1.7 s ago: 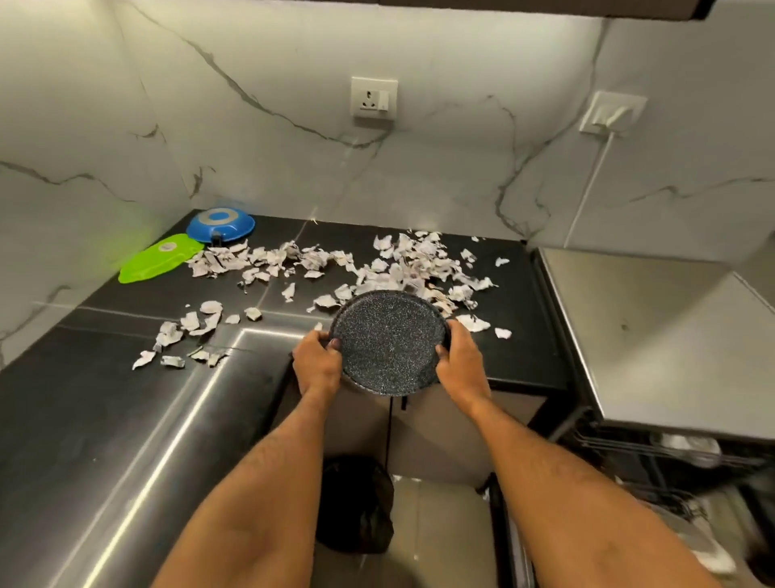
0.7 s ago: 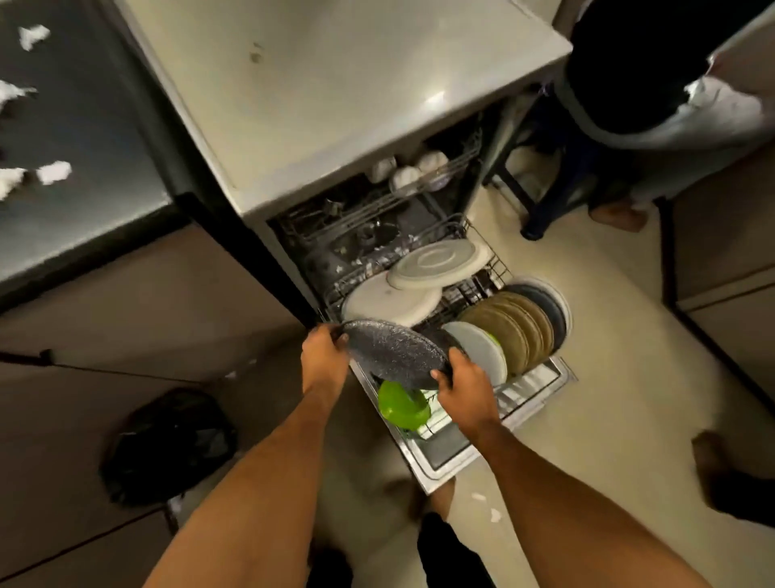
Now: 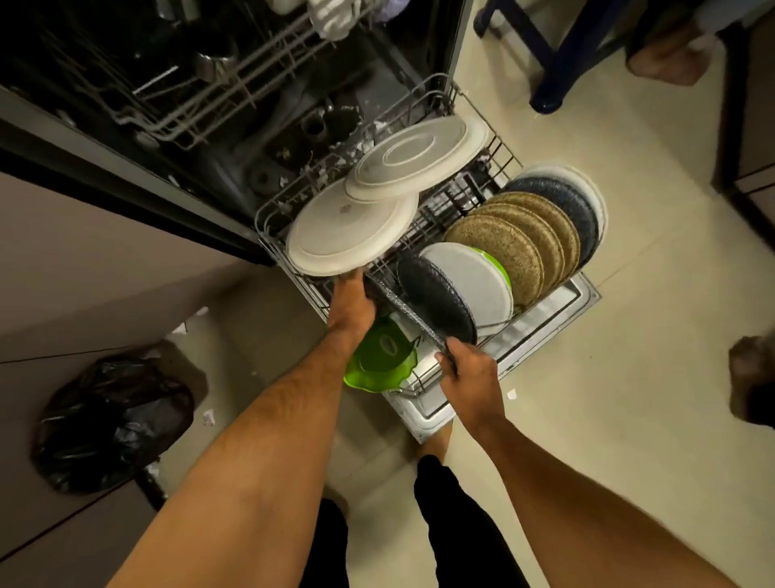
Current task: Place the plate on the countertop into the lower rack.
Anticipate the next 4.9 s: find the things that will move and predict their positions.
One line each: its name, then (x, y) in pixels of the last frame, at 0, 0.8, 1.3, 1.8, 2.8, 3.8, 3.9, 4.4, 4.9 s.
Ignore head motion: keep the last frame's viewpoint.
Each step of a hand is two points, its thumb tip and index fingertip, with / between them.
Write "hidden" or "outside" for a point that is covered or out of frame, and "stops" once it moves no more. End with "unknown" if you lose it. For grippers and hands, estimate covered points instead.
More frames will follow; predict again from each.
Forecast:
dark speckled plate: (406, 312) (401, 323) (386, 330) (346, 335) hidden hidden hidden hidden hidden
left hand: (364, 305)/(367, 274) (364, 316)/(362, 277) (344, 333)/(342, 291) (258, 367)/(250, 335) unknown
right hand: (445, 358)/(445, 361) (434, 364)/(433, 346) (418, 383)/(419, 350) (360, 393)/(370, 342) unknown

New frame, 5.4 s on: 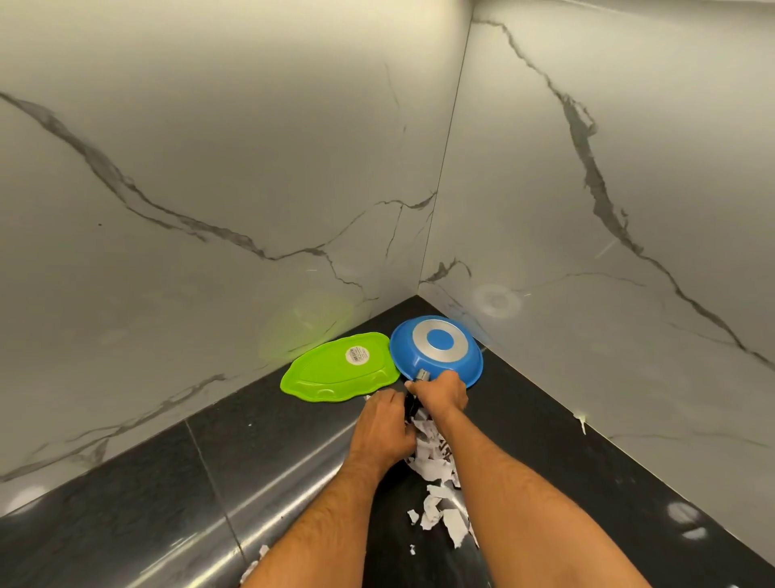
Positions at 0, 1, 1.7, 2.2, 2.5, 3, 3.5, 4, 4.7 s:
blue frying pan: (437, 350) (474, 327) (563, 515) outside outside hidden hidden hidden hidden
left hand: (408, 428)/(405, 409) (404, 452)/(405, 418) (483, 510)/(454, 488) outside outside unknown
right hand: (404, 381)/(428, 386) (457, 377)/(476, 385) outside outside unknown

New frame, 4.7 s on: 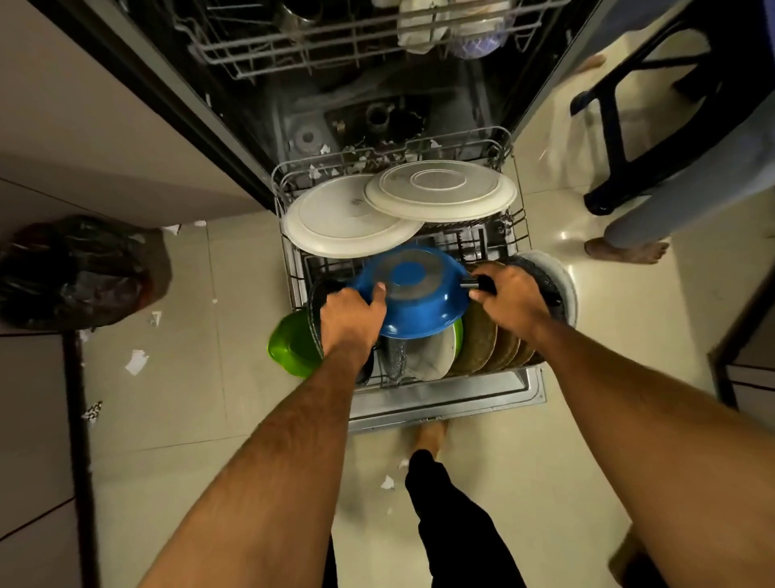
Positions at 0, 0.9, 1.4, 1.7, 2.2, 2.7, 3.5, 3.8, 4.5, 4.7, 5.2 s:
blue frying pan: (412, 290) (421, 240) (419, 242) (418, 244) (417, 246) (386, 251) stops
left hand: (380, 283)/(360, 309) (385, 233)/(373, 237) unknown
right hand: (474, 293)/(471, 277) (468, 232)/(474, 221) unknown

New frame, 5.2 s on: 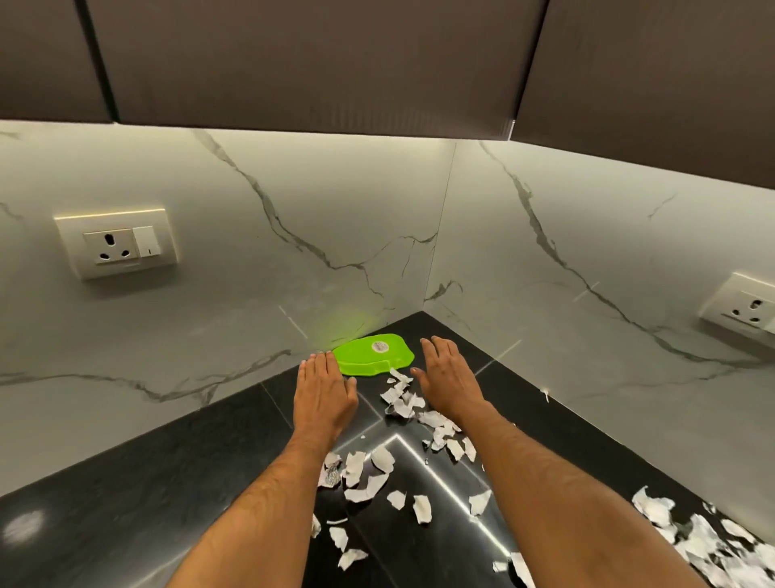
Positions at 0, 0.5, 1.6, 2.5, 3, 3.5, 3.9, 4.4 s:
green leaf-shaped plate: (371, 355) (371, 355) (380, 349) (475, 405) (568, 532) outside outside hidden
left hand: (351, 378)/(329, 354) (348, 360)/(329, 349) (342, 354)/(344, 351) (421, 405)/(420, 388) (489, 520)/(491, 503) outside outside unknown
right hand: (411, 367)/(426, 336) (401, 343)/(413, 324) (411, 348)/(420, 350) (522, 426)/(540, 410) (639, 587)/(661, 551) outside outside unknown

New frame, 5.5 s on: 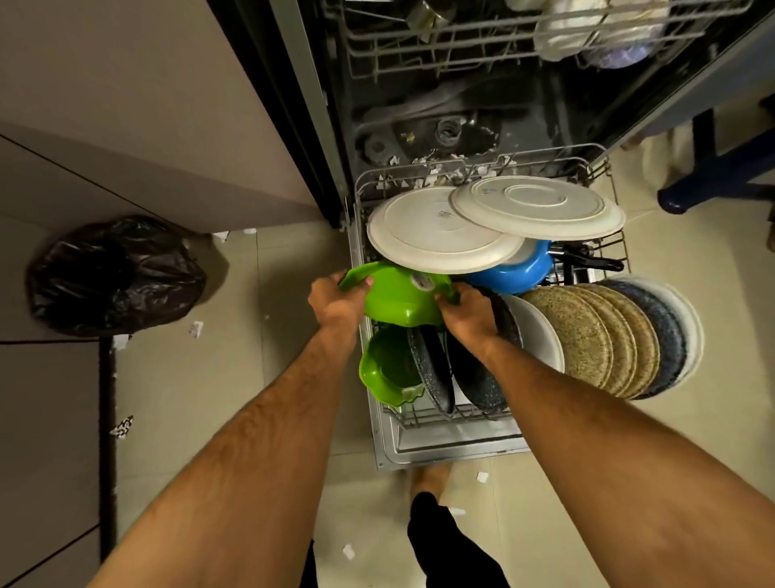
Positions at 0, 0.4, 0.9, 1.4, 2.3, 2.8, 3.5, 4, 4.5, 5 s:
green leaf-shaped plate: (400, 293) (408, 286) (416, 286) (414, 285) (421, 291) stops
lower dishwasher wire rack: (494, 289) (494, 289) (494, 289) (494, 289) (494, 289) (494, 289) (495, 289) (491, 271) (485, 215) (473, 166)
left hand: (370, 277)/(354, 274) (394, 276)/(385, 262) (403, 267)/(392, 268) (387, 272)/(381, 271) (402, 372)/(378, 344) (473, 506)/(454, 467) (506, 442)/(518, 411) (511, 404)/(512, 389) (505, 338)/(504, 332) (492, 288)/(495, 273)
right hand: (439, 295)/(445, 296) (443, 310)/(439, 303) (436, 303)/(435, 298) (439, 310)/(435, 303) (471, 371)/(472, 347) (534, 481)/(533, 447) (556, 412)/(552, 410) (553, 389)/(547, 390) (543, 326)/(537, 324) (538, 269)/(524, 259)

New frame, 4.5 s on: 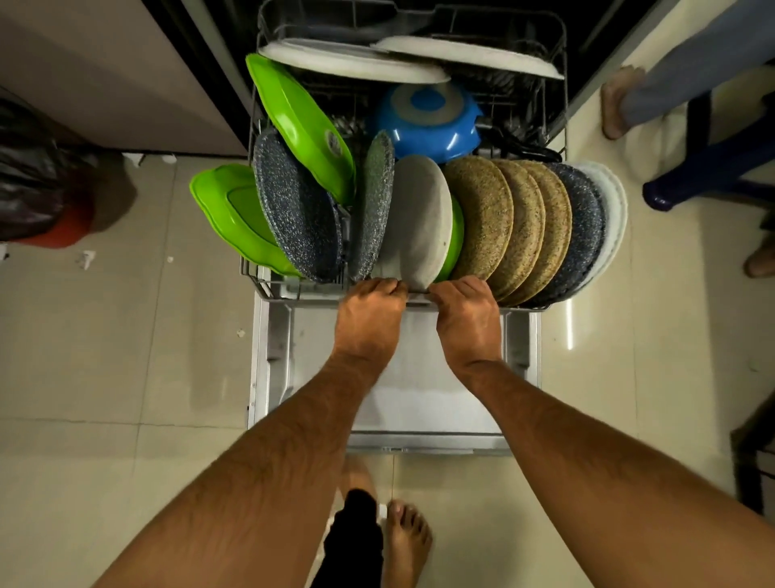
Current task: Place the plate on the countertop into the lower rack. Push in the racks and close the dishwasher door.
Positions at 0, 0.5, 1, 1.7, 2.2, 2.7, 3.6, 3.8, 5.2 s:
lower dishwasher wire rack: (409, 164) (407, 105) (408, 45) (403, 18) (404, 10) (410, 55) (410, 55) (410, 55) hidden
left hand: (387, 302)/(395, 298) (391, 243)/(399, 227) (396, 149)/(401, 152) (406, 64)/(407, 66) (400, 56)/(403, 60) (388, 91)/(393, 63) (361, 356)/(346, 315) (358, 434)/(342, 393) unknown
right hand: (444, 299)/(436, 294) (452, 229)/(436, 214) (450, 157)/(437, 146) (450, 75)/(437, 69) (444, 50)/(436, 51) (448, 115)/(453, 61) (414, 347)/(431, 302) (425, 422)/(444, 380) unknown

